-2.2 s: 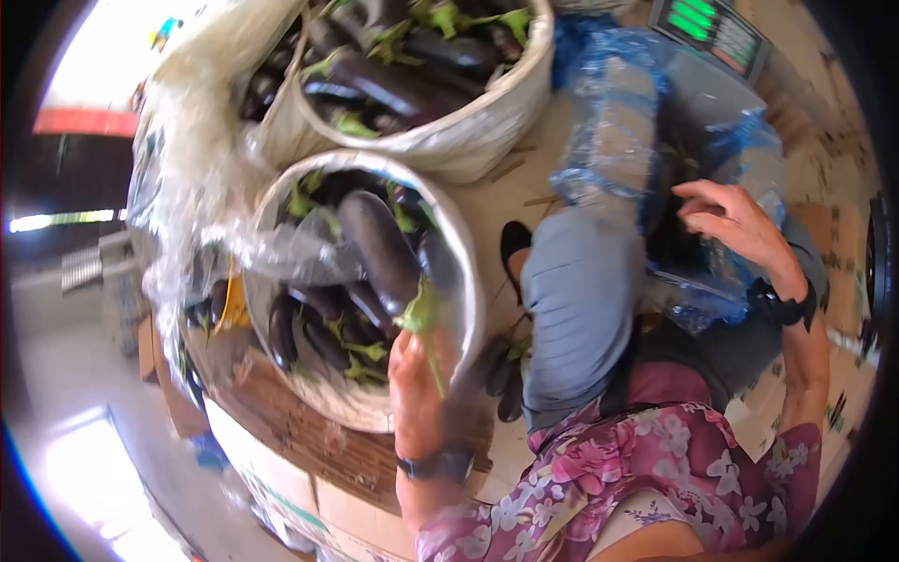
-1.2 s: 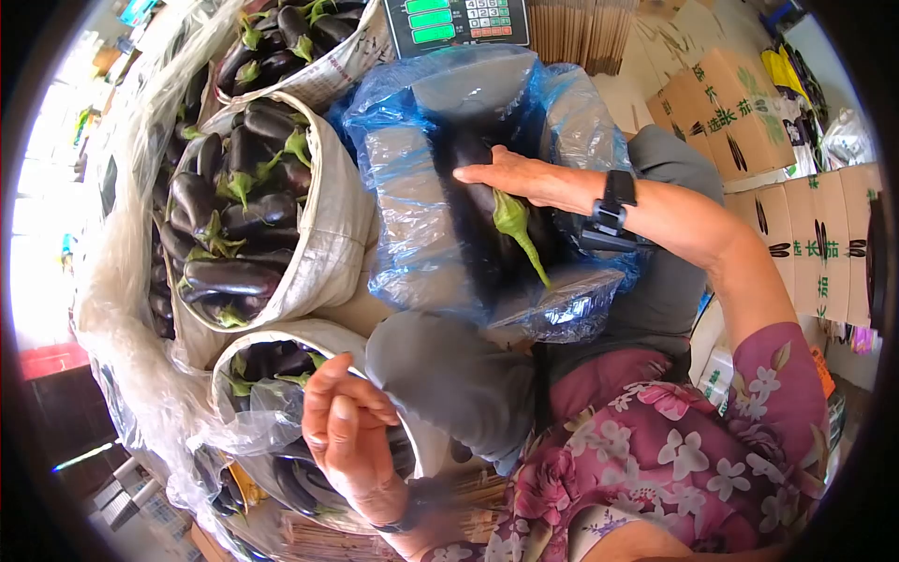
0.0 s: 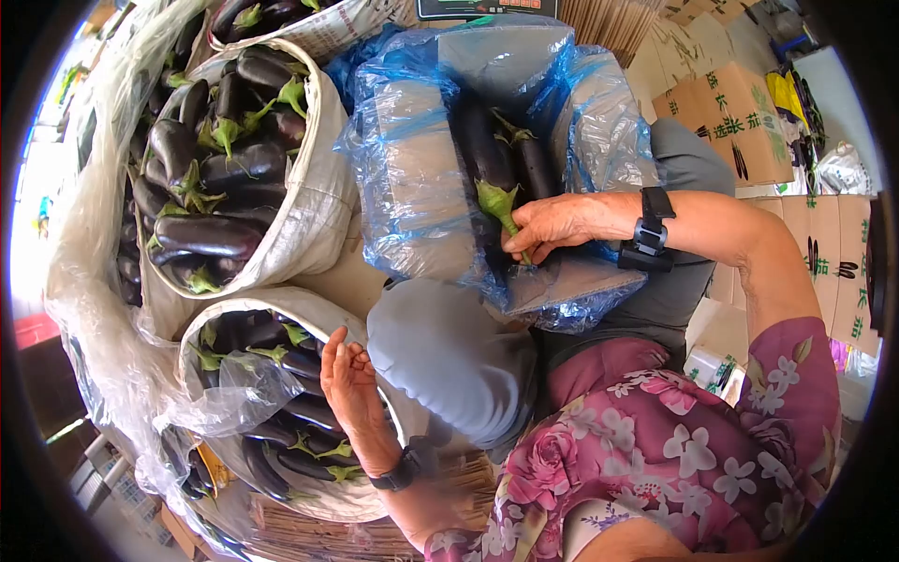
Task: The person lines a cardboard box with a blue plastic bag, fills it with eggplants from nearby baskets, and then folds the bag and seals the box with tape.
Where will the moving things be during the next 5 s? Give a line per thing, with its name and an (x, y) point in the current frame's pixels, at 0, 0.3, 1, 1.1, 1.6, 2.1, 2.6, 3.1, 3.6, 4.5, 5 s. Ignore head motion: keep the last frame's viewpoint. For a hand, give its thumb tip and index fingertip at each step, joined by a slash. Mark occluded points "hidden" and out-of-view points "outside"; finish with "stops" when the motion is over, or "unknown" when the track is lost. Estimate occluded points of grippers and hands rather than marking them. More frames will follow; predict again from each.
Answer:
dark purple eggplant with long stem: (485, 157) (487, 159) (461, 211) stops
curved purple eggplant: (263, 468) (263, 468) (263, 468) (263, 468) (260, 469) (264, 460) (278, 454) (362, 410) (431, 454) (447, 392) (447, 392)
left hand: (340, 349)/(343, 331) (351, 342)/(352, 325) (354, 390)/(352, 372) (334, 414)/(329, 400) (285, 486)/(273, 498) (286, 466)/(282, 480) (310, 490)/(312, 459) (384, 479)/(362, 437) (434, 510)/(413, 473) (378, 460)/(378, 449) (281, 421)/(272, 434)
right hand: (504, 250)/(507, 255) (528, 250)/(535, 254) (533, 253)/(548, 240) (526, 239)/(541, 216) (491, 202)/(492, 177) (496, 201)/(497, 173) (494, 200)/(499, 174) (493, 198)/(504, 178) (488, 204)/(503, 186) stops

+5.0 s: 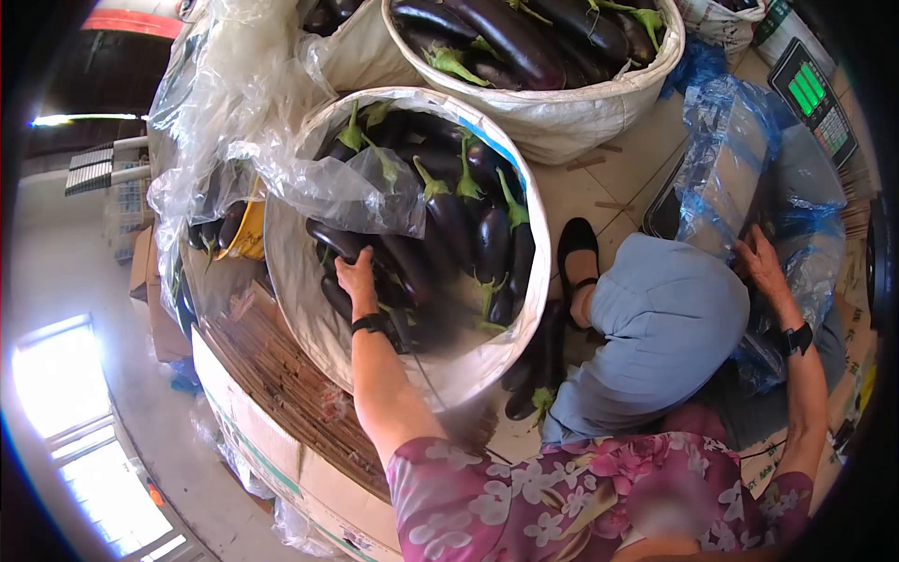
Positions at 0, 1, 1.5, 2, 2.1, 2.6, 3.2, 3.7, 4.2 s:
small dark eggplant: (339, 240) (515, 366) (522, 373) (522, 373) (522, 373) (522, 373) (522, 373) hidden hidden
glossy dark eggplant: (336, 295) (336, 295) (336, 295) (346, 300) (344, 295) (407, 239) stops
thick purple eggplant: hidden hidden hidden hidden hidden (377, 298) (400, 307) (475, 246) (670, 195)
left hand: (371, 247)/(344, 251) (508, 415)/(501, 389) (390, 323)/(371, 315) (375, 312)/(360, 317) (362, 301)/(366, 302) (399, 307)/(367, 311) (373, 305)/(401, 285) (418, 222)/(460, 198) (637, 164)/(651, 129)
right hand: (738, 240)/(743, 240) (735, 238)/(742, 244) (737, 240)/(743, 245) (738, 246)/(745, 235) (739, 244)/(747, 230) (739, 242)/(748, 229) (737, 240)/(745, 229) (763, 259)/(765, 258) (789, 284)/(784, 282)

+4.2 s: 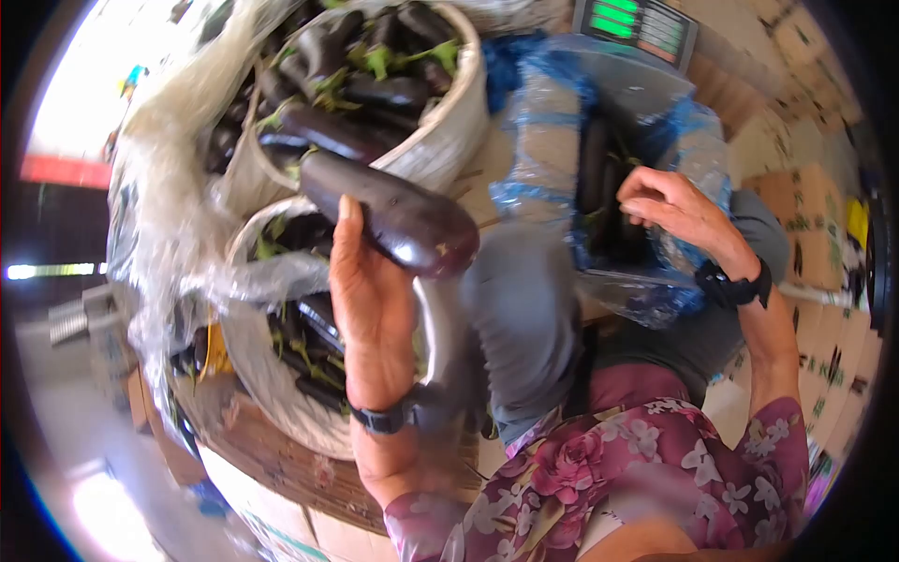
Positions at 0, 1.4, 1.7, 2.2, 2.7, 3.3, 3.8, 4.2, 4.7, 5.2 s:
thick purple eggplant: (391, 215) (614, 210) (613, 205) (625, 201) (616, 200) (606, 194) (614, 196) stops
left hand: (339, 216)/(358, 182) (559, 152)/(556, 144) (413, 195)/(420, 186) (429, 174)/(431, 161) (625, 159)/(622, 132) (630, 178)/(617, 130) (636, 170)/(608, 136) (625, 178)/(626, 128) (625, 187)/(630, 145) (307, 156)/(318, 145)
right hand: (627, 203)/(628, 204) (614, 178)/(638, 163) (606, 176)/(637, 159) (632, 168)/(634, 159) (622, 171)/(636, 171) (657, 126)/(651, 103) (650, 130)/(648, 127) (635, 131)/(636, 130) (645, 131)/(646, 126) (688, 221)/(676, 189)

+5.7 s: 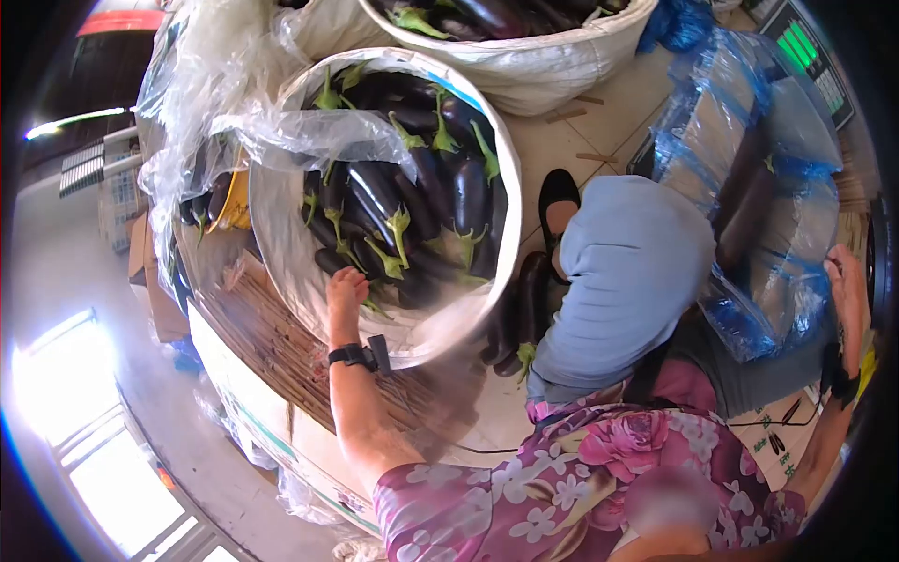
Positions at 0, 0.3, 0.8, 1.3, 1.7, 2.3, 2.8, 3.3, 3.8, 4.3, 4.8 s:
long purple eggplant: hidden (375, 217) (383, 224) (372, 193) (381, 186) (815, 172) (823, 202) (819, 195) (818, 193) (808, 201) (803, 196)
blue plastic bag: (747, 194) (747, 194) (747, 194) (747, 194) (747, 194) (747, 194) (747, 194) (747, 194) (757, 180) (760, 187) (774, 186)
left hand: (352, 268)/(351, 264) (406, 263)/(390, 256) (412, 233)/(384, 243) (396, 198)/(376, 199) (375, 193)/(368, 192) (856, 228)/(846, 137) (801, 240)/(826, 244) (799, 245)/(828, 238) (809, 231)/(823, 235) (792, 239)/(820, 235) (790, 254)/(812, 240)
right hand: (831, 269)/(834, 263) (821, 252)/(822, 242) (776, 265)/(779, 248) (759, 278)/(763, 257) (800, 277)/(806, 268) (815, 273)/(826, 253) (811, 270)/(827, 250) (810, 273)/(826, 260) (804, 288)/(816, 272) (787, 330)/(789, 320) (810, 326)/(815, 317)

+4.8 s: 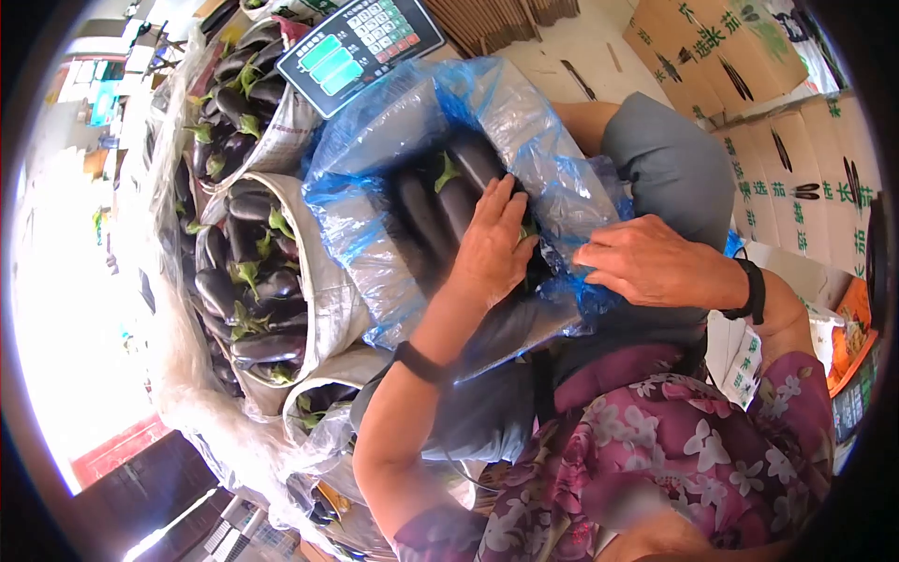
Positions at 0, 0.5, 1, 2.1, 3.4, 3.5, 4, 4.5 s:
blue plastic bag: (464, 214) (439, 208) (431, 213) (455, 217) (462, 266) (468, 263) (465, 252) (466, 247)
left hand: (525, 244)/(525, 196) (523, 324)/(520, 264) (504, 369)/(501, 310) (315, 194)/(313, 187) (355, 295)/(331, 262) (363, 291)/(332, 258) (430, 341)/(439, 320) (470, 363)/(486, 335)
right hand: (599, 283)/(596, 265) (512, 205)/(500, 184) (482, 120)/(478, 122) (451, 72)/(451, 75) (538, 236)/(537, 197) (524, 266)/(513, 217) (497, 334)/(486, 324) (484, 318)/(465, 311)

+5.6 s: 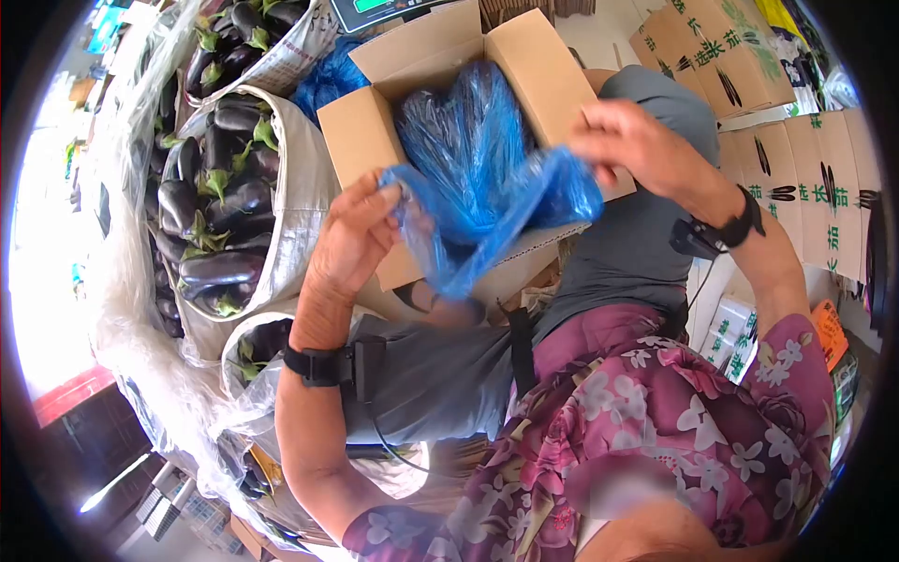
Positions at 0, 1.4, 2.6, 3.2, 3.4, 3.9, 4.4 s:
blue plastic bag: (478, 183) (464, 141) (498, 116) (492, 80) stops
brown cardboard box: (471, 152) (471, 152) (471, 152) (474, 154) (472, 153) (473, 151) (452, 160)
left hand: (404, 200)/(420, 196) (434, 169)/(436, 146) (472, 230)/(476, 212) (398, 80)/(392, 20) (413, 66)/(404, 46) (472, 206)/(446, 107) (465, 202)/(449, 108)
right hand: (575, 167)/(578, 167) (509, 225)/(489, 199) (516, 224)/(497, 210) (523, 254)/(526, 242) (499, 194)/(504, 173) (524, 144)/(526, 111) (500, 137)/(512, 89)

